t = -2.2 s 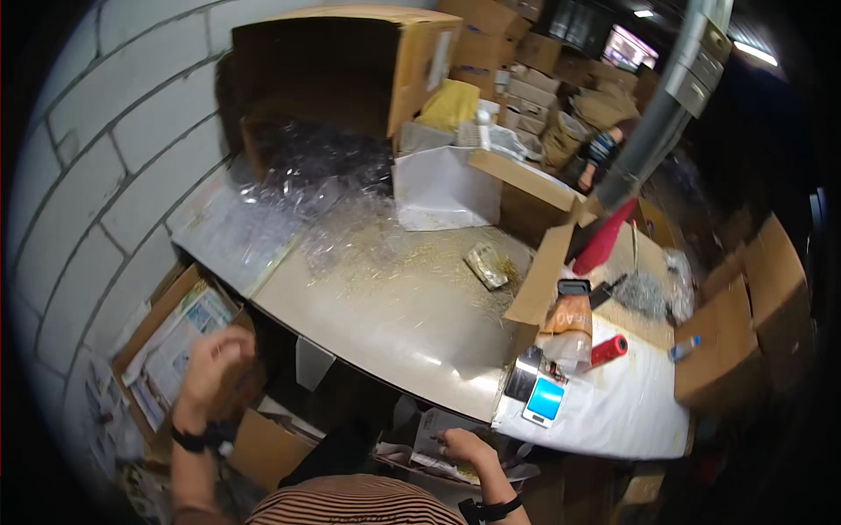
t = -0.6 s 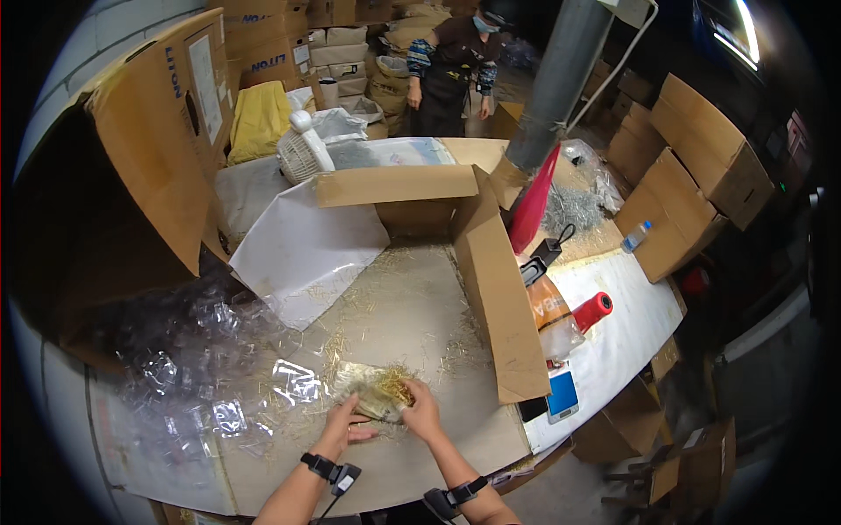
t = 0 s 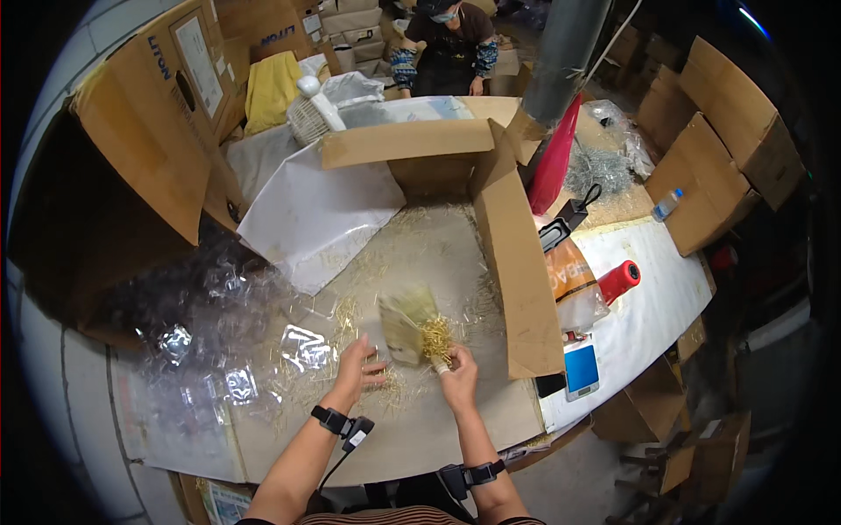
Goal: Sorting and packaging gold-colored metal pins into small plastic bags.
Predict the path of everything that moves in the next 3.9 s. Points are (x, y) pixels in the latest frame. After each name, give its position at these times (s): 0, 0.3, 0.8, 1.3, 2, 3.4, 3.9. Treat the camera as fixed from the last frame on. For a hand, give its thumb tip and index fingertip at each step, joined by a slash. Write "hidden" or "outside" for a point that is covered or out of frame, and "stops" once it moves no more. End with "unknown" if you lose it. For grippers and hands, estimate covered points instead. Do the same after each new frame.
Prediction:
greenish folded scoop: (407, 324) (383, 339) (375, 314) (390, 306) (444, 248) stops
tangled clump of gold pins: (435, 337) (411, 345) (408, 339) (393, 344) (393, 344) (436, 331) (453, 306)
left hand: (363, 335)/(368, 340) (364, 323)/(373, 327) (356, 319)/(354, 337) (350, 320)/(355, 321) (346, 370)/(346, 351) (245, 467)/(224, 453) (246, 458)/(225, 445)
right hand: (434, 358)/(442, 351) (417, 371)/(426, 366) (419, 371)/(420, 351) (430, 335)/(445, 307) (423, 298)/(446, 282) (443, 338)/(436, 329) (447, 319)/(442, 312)

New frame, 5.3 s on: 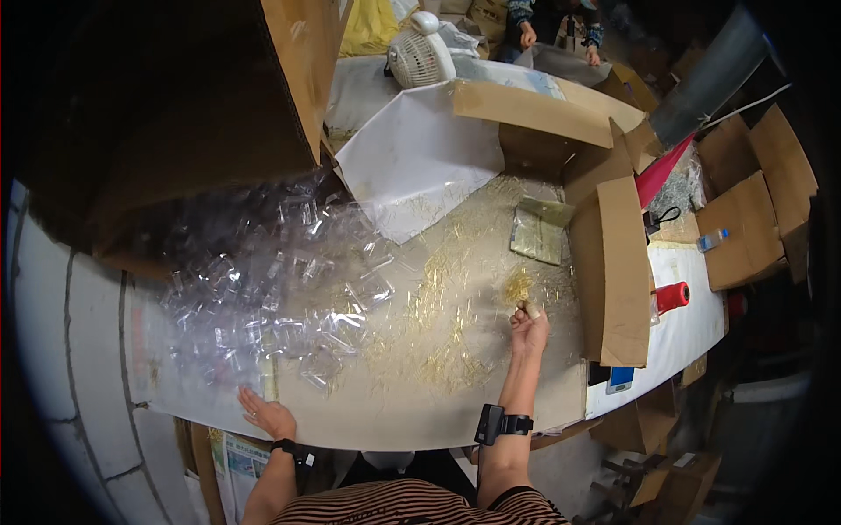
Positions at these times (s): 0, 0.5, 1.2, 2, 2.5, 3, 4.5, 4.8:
tangled clump of gold pins: (518, 285) (518, 284) (550, 246) (564, 257) (553, 334) (550, 344) (526, 275) (553, 293)
right hand: (526, 299)/(525, 298) (528, 305)/(527, 304) (548, 275)/(550, 282) (590, 287)/(579, 277) (571, 344)/(560, 328) (575, 354)/(555, 336) (510, 295)/(500, 281) (545, 309)/(546, 294)

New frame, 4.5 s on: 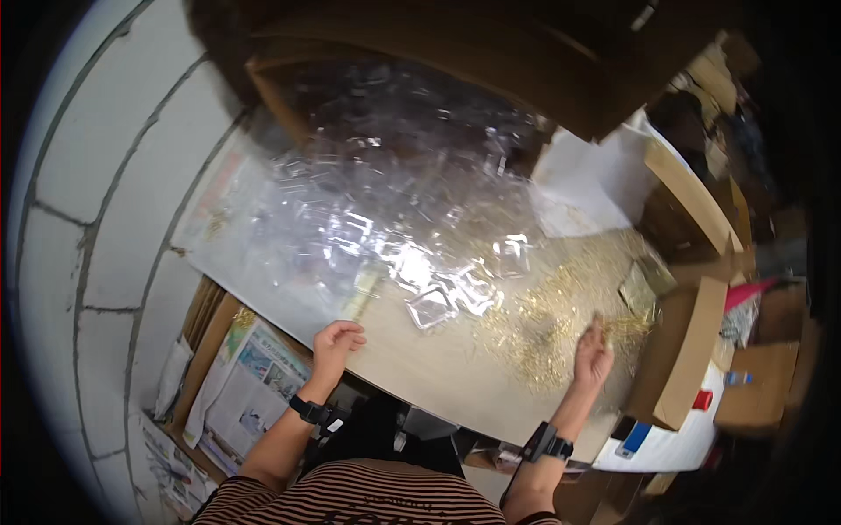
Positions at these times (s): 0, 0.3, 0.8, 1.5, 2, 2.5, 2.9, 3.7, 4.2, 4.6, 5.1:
tangled clump of gold pins: (628, 325) (644, 349) (632, 346) hidden hidden hidden hidden hidden hidden hidden hidden
small clear plastic box: hidden hidden (423, 265) (357, 436) (371, 425) (382, 415) (390, 418) (406, 428) stops
left hand: (348, 330)/(354, 324) (407, 310)/(400, 300) (415, 274)/(409, 274) (361, 423)/(369, 422) (350, 451)/(361, 446) (376, 400)/(384, 403) (391, 400)/(399, 405) (411, 408)/(422, 414) stops
right hand: (609, 335)/(604, 320) (632, 359)/(638, 348) (627, 352)/(628, 343) (577, 361)/(598, 345) (535, 367)/(565, 360) (504, 358)/(525, 343) (490, 379)/(508, 359) (469, 386)/(493, 368) (451, 455)/(449, 443) (453, 456)/(451, 447) (450, 408)/(463, 394)

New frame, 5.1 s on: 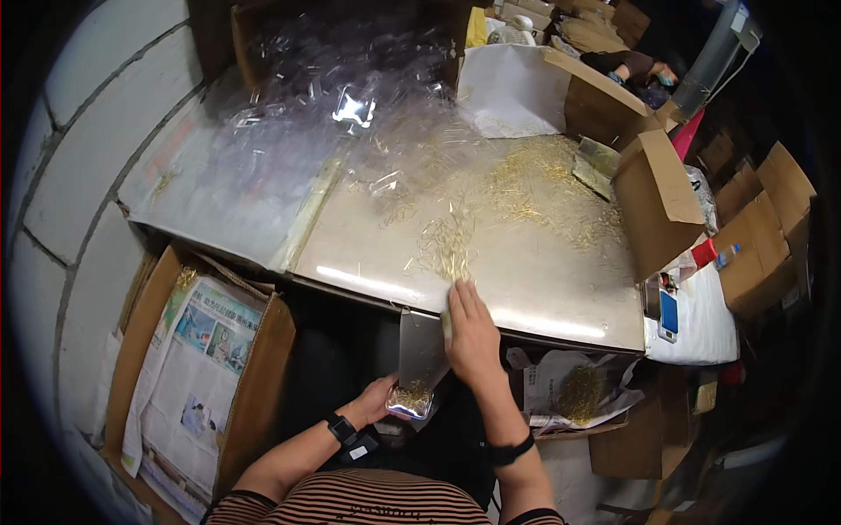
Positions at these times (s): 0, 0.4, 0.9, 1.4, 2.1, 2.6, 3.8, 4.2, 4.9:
small clear plastic box: (410, 400) (411, 401) (420, 403) (411, 418) (434, 408) (436, 409) (416, 396) (408, 406) (411, 397)
left hand: (403, 371)/(422, 380) (402, 370)/(422, 381) (413, 375)/(429, 384) (410, 402)/(419, 405) (429, 379)/(444, 386) (415, 382)/(433, 388) (409, 369)/(423, 377) (404, 381)/(418, 391) (401, 368)/(417, 376)
right hand: (449, 314)/(458, 288) (446, 321)/(446, 296) (472, 263)/(481, 238) (451, 412)/(447, 401) (447, 423)/(446, 403) (447, 417)/(457, 388) (460, 359)/(457, 331) (485, 386)/(483, 363) (436, 342)/(438, 314)

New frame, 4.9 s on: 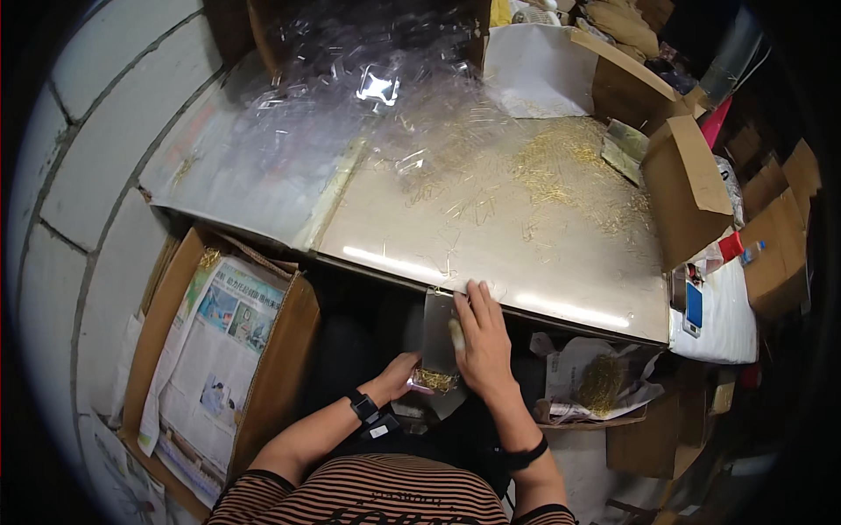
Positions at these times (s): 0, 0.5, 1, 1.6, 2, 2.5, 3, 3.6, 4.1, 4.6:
small clear plastic box: (432, 379) (422, 387) (414, 381) (417, 383) (411, 375) (409, 363) (408, 365) (413, 370) (423, 372) (420, 377)
left hand: (424, 350)/(440, 358) (414, 355)/(430, 369) (410, 349)/(430, 362) (406, 357)/(422, 360) (404, 356)/(420, 356) (397, 346)/(411, 344) (400, 350)/(408, 343) (407, 356)/(415, 350) (415, 360)/(422, 354) (414, 360)/(423, 356)
right hand: (460, 324)/(463, 295) (484, 396)/(481, 380) (431, 397)/(428, 371) (430, 408)/(446, 363) (426, 393)/(432, 367) (427, 374)/(431, 361) (425, 380)/(429, 342) (436, 367)/(436, 369) (445, 368)/(454, 371) (435, 373)/(438, 363)

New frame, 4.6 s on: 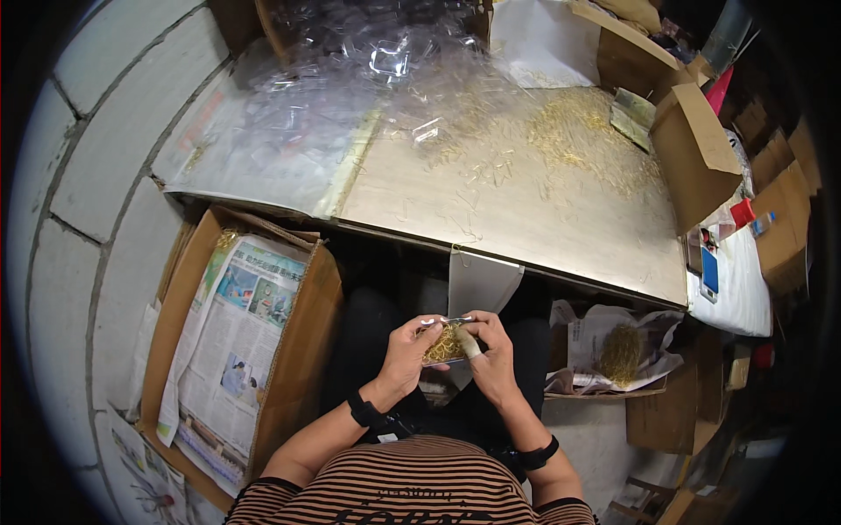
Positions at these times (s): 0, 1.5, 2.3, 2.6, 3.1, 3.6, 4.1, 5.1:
small clear plastic box: (444, 343) (446, 331) (438, 330) (433, 330) (367, 301) (241, 276) (288, 291) hidden
left hand: (438, 326)/(446, 322) (428, 316)/(447, 310) (421, 342)/(439, 307) (420, 339)/(429, 309) (359, 291)/(364, 281) (226, 261)/(238, 256) (275, 281)/(279, 280) (426, 143)/(414, 126)
right hand: (459, 338)/(462, 327) (497, 339)/(507, 306) (459, 331)/(461, 313) (449, 333)/(451, 313) (373, 302)/(383, 276) (421, 316)/(419, 295) (419, 340)/(413, 320) (447, 236)/(429, 210)

